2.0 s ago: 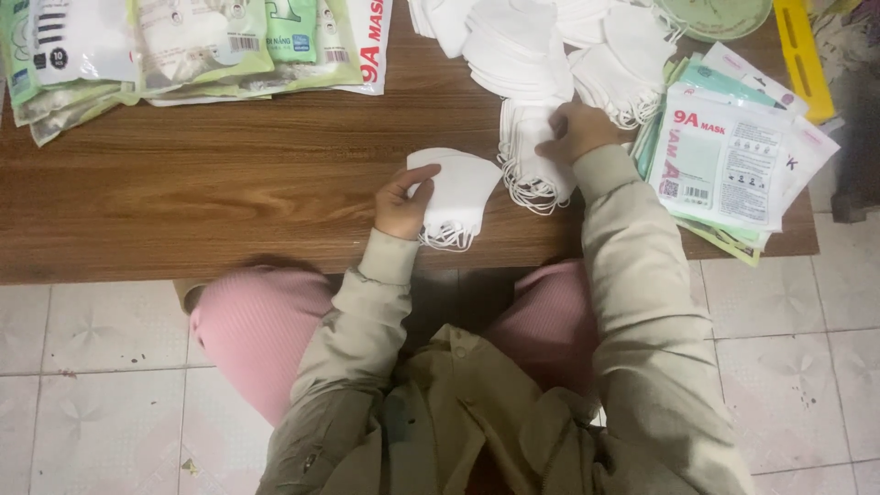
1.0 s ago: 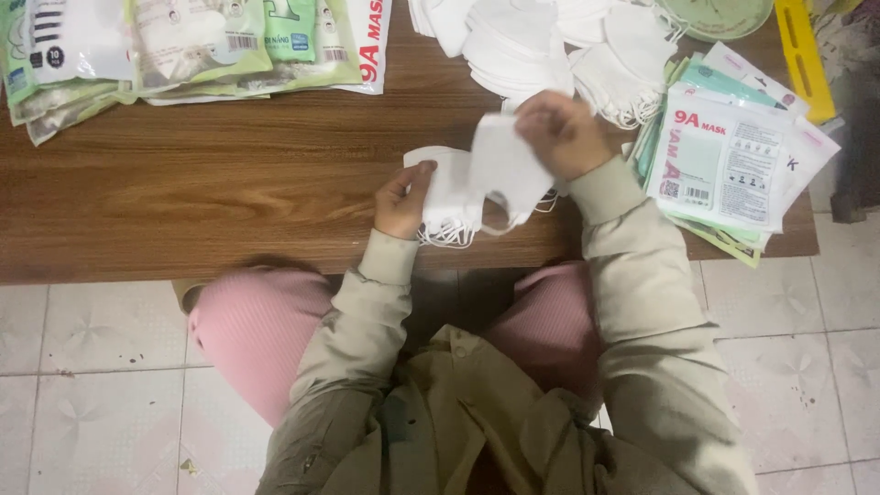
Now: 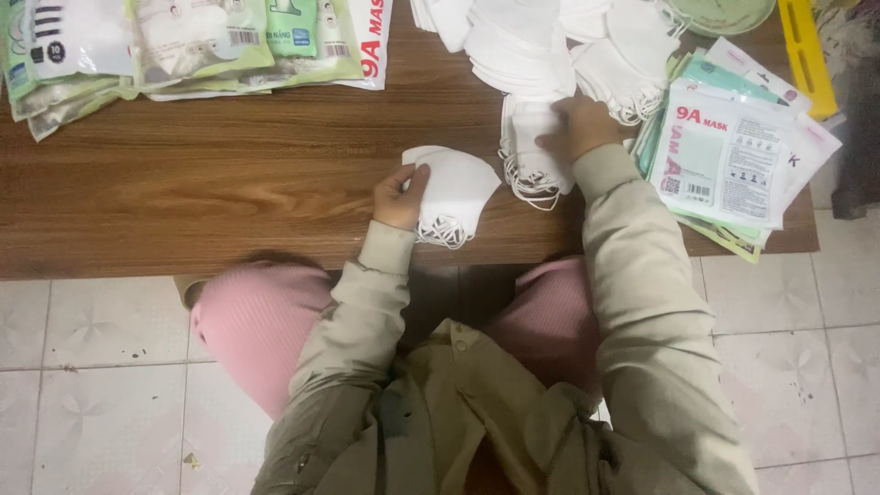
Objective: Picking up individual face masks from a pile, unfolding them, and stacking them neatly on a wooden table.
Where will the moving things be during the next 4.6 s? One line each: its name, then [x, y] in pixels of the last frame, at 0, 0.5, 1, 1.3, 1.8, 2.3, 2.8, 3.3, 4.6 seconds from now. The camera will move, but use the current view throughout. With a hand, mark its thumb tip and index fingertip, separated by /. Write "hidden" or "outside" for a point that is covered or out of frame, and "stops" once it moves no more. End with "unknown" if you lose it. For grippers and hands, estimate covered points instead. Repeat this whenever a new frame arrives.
small stack of white masks: [450, 193] [466, 176] [462, 181] [462, 181] [462, 181] [445, 176] [497, 136] [537, 147] hidden
bunch of white masks: hidden hidden hidden hidden hidden [421, 118] [415, 103] [441, 107] [449, 152]
white face mask: [458, 188] [466, 165] [436, 120] hidden hidden hidden hidden hidden hidden
white face mask: [536, 140] [540, 139] [546, 116] [477, 147] [464, 140] [422, 115] [416, 100] [442, 105] hidden
white face mask: hidden hidden hidden hidden hidden hidden hidden [540, 133] [477, 147]
left hand: [426, 166]/[430, 167] [442, 138]/[437, 139] [414, 99]/[421, 89] [439, 104]/[449, 103] [440, 108]/[451, 111] [392, 93]/[403, 94] [377, 80]/[391, 77] [412, 79]/[423, 36] [452, 118]/[454, 115]
right hand: [543, 140]/[554, 112] [543, 143]/[549, 116] [556, 97]/[556, 89] [491, 115]/[491, 109] [486, 95]/[485, 104] [440, 174]/[452, 141] [503, 130]/[507, 108] [560, 119]/[553, 108] [481, 135]/[479, 124]

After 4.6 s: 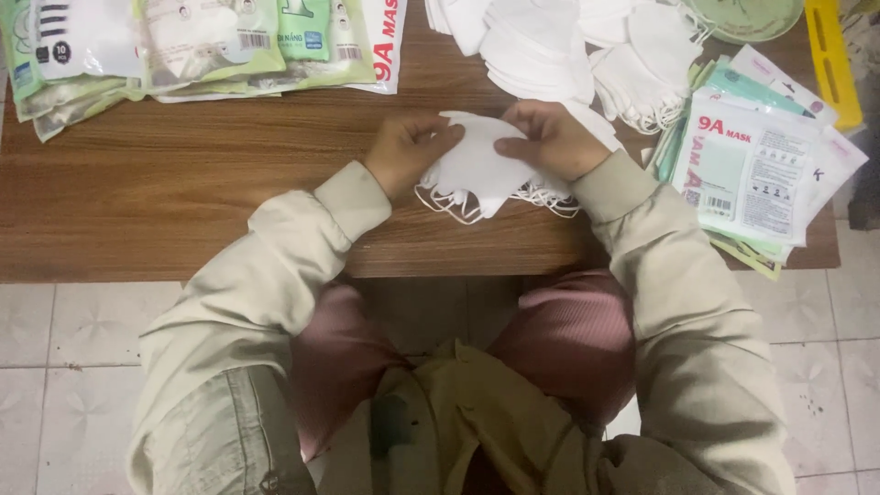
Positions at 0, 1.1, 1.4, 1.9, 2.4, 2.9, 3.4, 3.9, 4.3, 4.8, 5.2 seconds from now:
bunch of white masks: [457, 165] [460, 149] [461, 148] [455, 146] [444, 162] [462, 169] [464, 153] [463, 152] [462, 153] [456, 148] [442, 151]
white face mask: [487, 161] [464, 145] [465, 144] [459, 143] hidden hidden hidden hidden hidden hidden hidden
white face mask: hidden [541, 145] [541, 145] [547, 141] [493, 163] [485, 170] [468, 149] [467, 148] [466, 149] [460, 144] hidden
white face mask: hidden hidden hidden hidden hidden hidden [542, 147] [542, 147] [542, 147] [545, 134] [501, 148]
left hand: [461, 130]/[463, 127] [441, 118]/[439, 122] [440, 116]/[439, 122] [437, 116]/[438, 119] [454, 127]/[458, 127] [465, 139]/[469, 138] [443, 121]/[447, 120] stops
right hand: [491, 150]/[489, 138] [541, 139]/[552, 113] [548, 138]/[552, 115] [551, 123]/[548, 114] [493, 145]/[494, 140] [480, 150]/[482, 141] [549, 146]/[555, 116] [551, 145]/[557, 116] [550, 143]/[557, 115] [558, 116]/[558, 111] [502, 132]/[504, 134]

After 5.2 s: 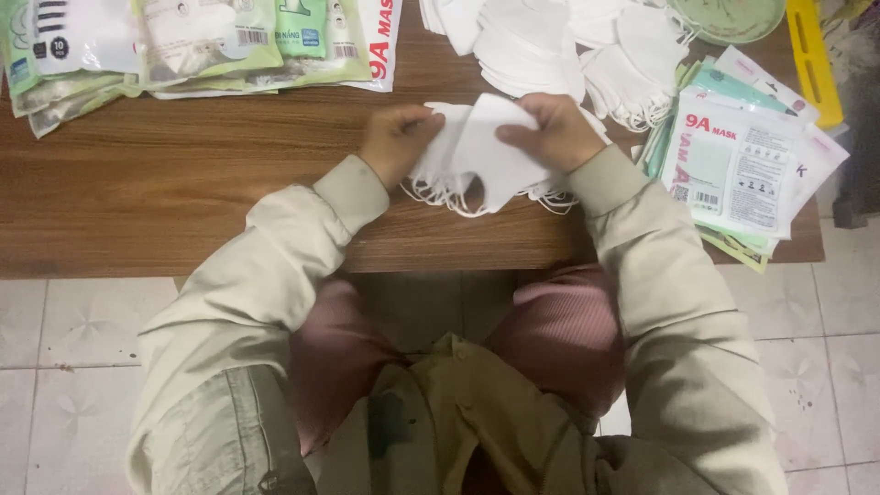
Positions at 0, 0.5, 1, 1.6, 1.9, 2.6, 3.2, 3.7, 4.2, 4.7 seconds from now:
bunch of white masks: [440, 151] [455, 164] [454, 151] [454, 154] [447, 148] [434, 155] [453, 155] [452, 151] [437, 146] [446, 167]
white face mask: [498, 148] [477, 167] [459, 147] [458, 149] [451, 144] hidden hidden hidden hidden hidden
white face mask: hidden hidden [535, 142] [534, 141] [534, 117] [488, 176] [457, 150] [456, 147] [440, 142] hidden
white face mask: hidden hidden hidden hidden hidden hidden [533, 144] [530, 145] [518, 142] [478, 170]
left hand: [444, 120]/[445, 119] [462, 137]/[461, 134] [433, 121]/[437, 119] [429, 124]/[444, 102] [422, 121]/[436, 117] [437, 97]/[450, 123] [442, 120]/[447, 126] [435, 118]/[442, 122] [428, 112]/[430, 124] [454, 132]/[460, 132]
right hand: [499, 133]/[501, 134] [474, 152]/[476, 145] [541, 135]/[548, 109] [549, 128]/[550, 118] [543, 93]/[548, 87] [480, 148]/[479, 140] [534, 128]/[542, 108] [544, 141]/[548, 108] [528, 106]/[532, 104] [477, 135]/[482, 136]

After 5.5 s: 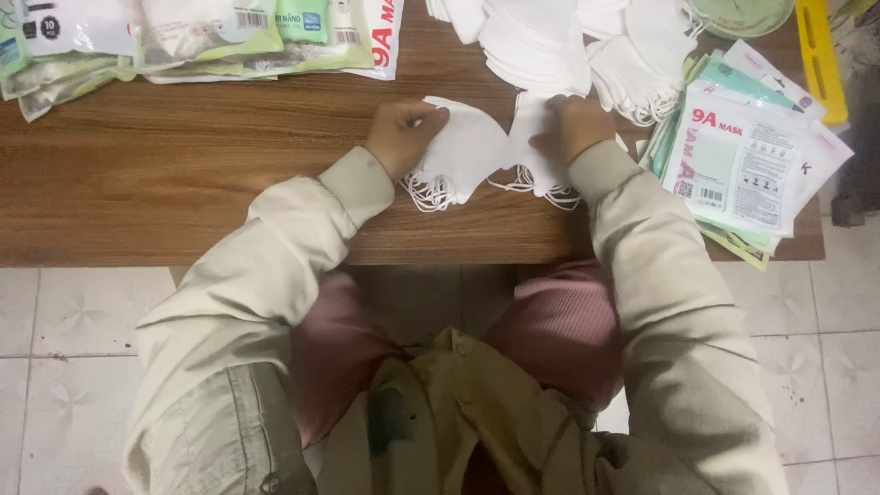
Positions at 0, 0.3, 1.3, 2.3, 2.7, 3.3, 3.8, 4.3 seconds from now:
bunch of white masks: [458, 148] [458, 148] [441, 146] [450, 132] [452, 133] [451, 135] [453, 137] [443, 132]
white face mask: [536, 138] [536, 133] [496, 172] [455, 126] [457, 129] [456, 131] [457, 133] [448, 128]
white face mask: hidden hidden hidden [551, 135] [551, 135] [551, 135] [550, 136] [551, 153]
left hand: [445, 113]/[453, 117] [446, 113]/[450, 116] [444, 109]/[450, 113] [426, 92]/[433, 95] [432, 96]/[436, 98] [434, 100]/[438, 100] [437, 102]/[441, 101] [427, 98]/[433, 96]
right hand: [539, 142]/[548, 109] [541, 114]/[545, 104] [491, 135]/[494, 130] [577, 140]/[579, 134] [577, 161]/[582, 141] [568, 119]/[567, 115] [564, 138]/[568, 117] [550, 127]/[549, 114]

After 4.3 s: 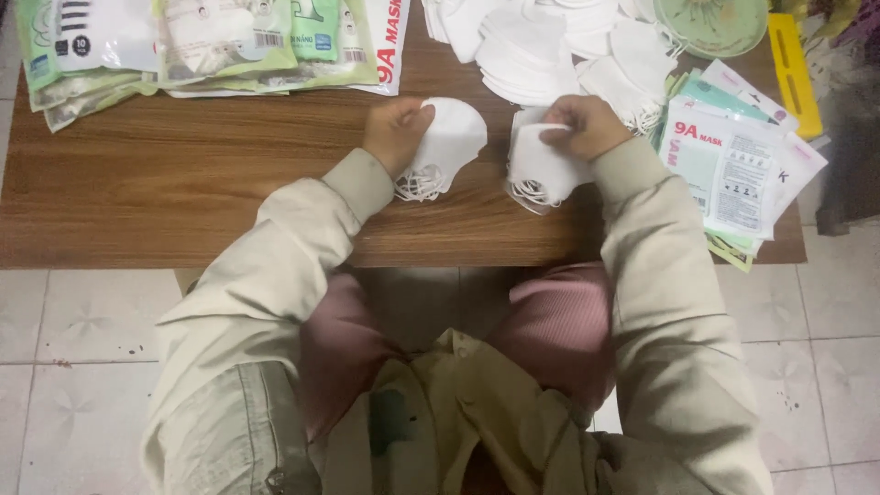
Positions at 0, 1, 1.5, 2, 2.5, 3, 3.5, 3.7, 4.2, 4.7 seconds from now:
bunch of white masks: [445, 142] [448, 146] [469, 149] [460, 148] [451, 152] [450, 157] [445, 170] [445, 173] [455, 161] [451, 159]
white face mask: [546, 159] [478, 139] [479, 139] [467, 139] [457, 144] [457, 151] hidden hidden hidden hidden
white face mask: hidden hidden hidden [544, 151] [544, 151] [539, 153] [490, 181] [480, 179] [463, 155] [459, 153]
left hand: [431, 110]/[436, 108] [454, 111]/[458, 103] [456, 127]/[472, 118] [443, 123]/[462, 114] [434, 131]/[449, 121] [435, 136]/[450, 125] [469, 141]/[468, 136] [465, 143]/[466, 141] [445, 124]/[447, 125] [440, 122]/[443, 125]
right hand: [545, 137]/[544, 125] [475, 139]/[485, 86] [516, 109]/[511, 109] [560, 151]/[564, 131] [570, 132]/[564, 125] [555, 120]/[551, 118] [483, 143]/[484, 136] [483, 141]/[482, 139] [543, 156]/[558, 130] [556, 130]/[555, 125]

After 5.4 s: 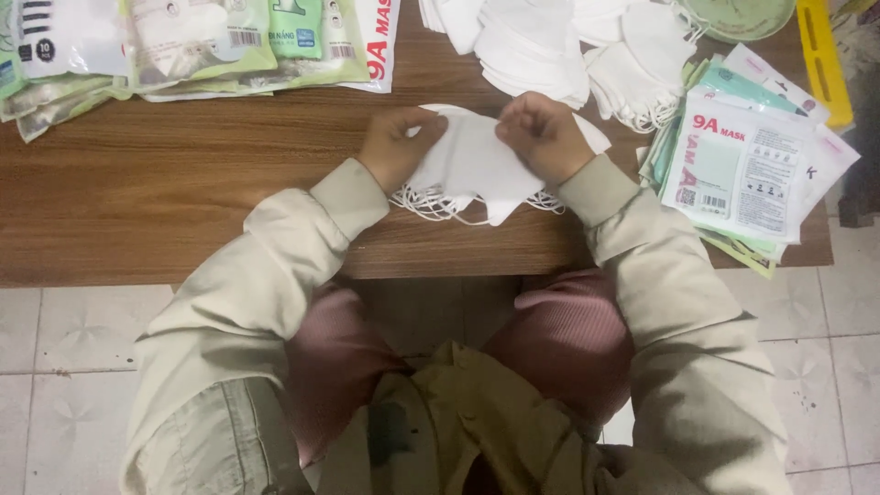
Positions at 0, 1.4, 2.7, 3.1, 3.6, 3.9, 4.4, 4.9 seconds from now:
bunch of white masks: [435, 162] [454, 160] [440, 159] [446, 170] [458, 147] [458, 148] [454, 147] [449, 148]
white face mask: [488, 165] [466, 155] hidden hidden hidden hidden hidden hidden
white face mask: hidden [547, 150] [500, 165] [484, 170] [471, 142] [470, 142] [461, 141] [455, 143]
left hand: [444, 121]/[448, 124] [440, 122]/[439, 121] [446, 119]/[450, 118] [463, 130]/[470, 124] [437, 107]/[445, 101] [438, 109]/[446, 105] [433, 110]/[442, 104] [426, 112]/[436, 108]
right hand: [496, 129]/[501, 130] [557, 145]/[563, 122] [496, 126]/[500, 127] [478, 134]/[479, 128] [548, 125]/[554, 113] [554, 150]/[558, 124] [563, 115]/[568, 106] [551, 106]/[547, 103]

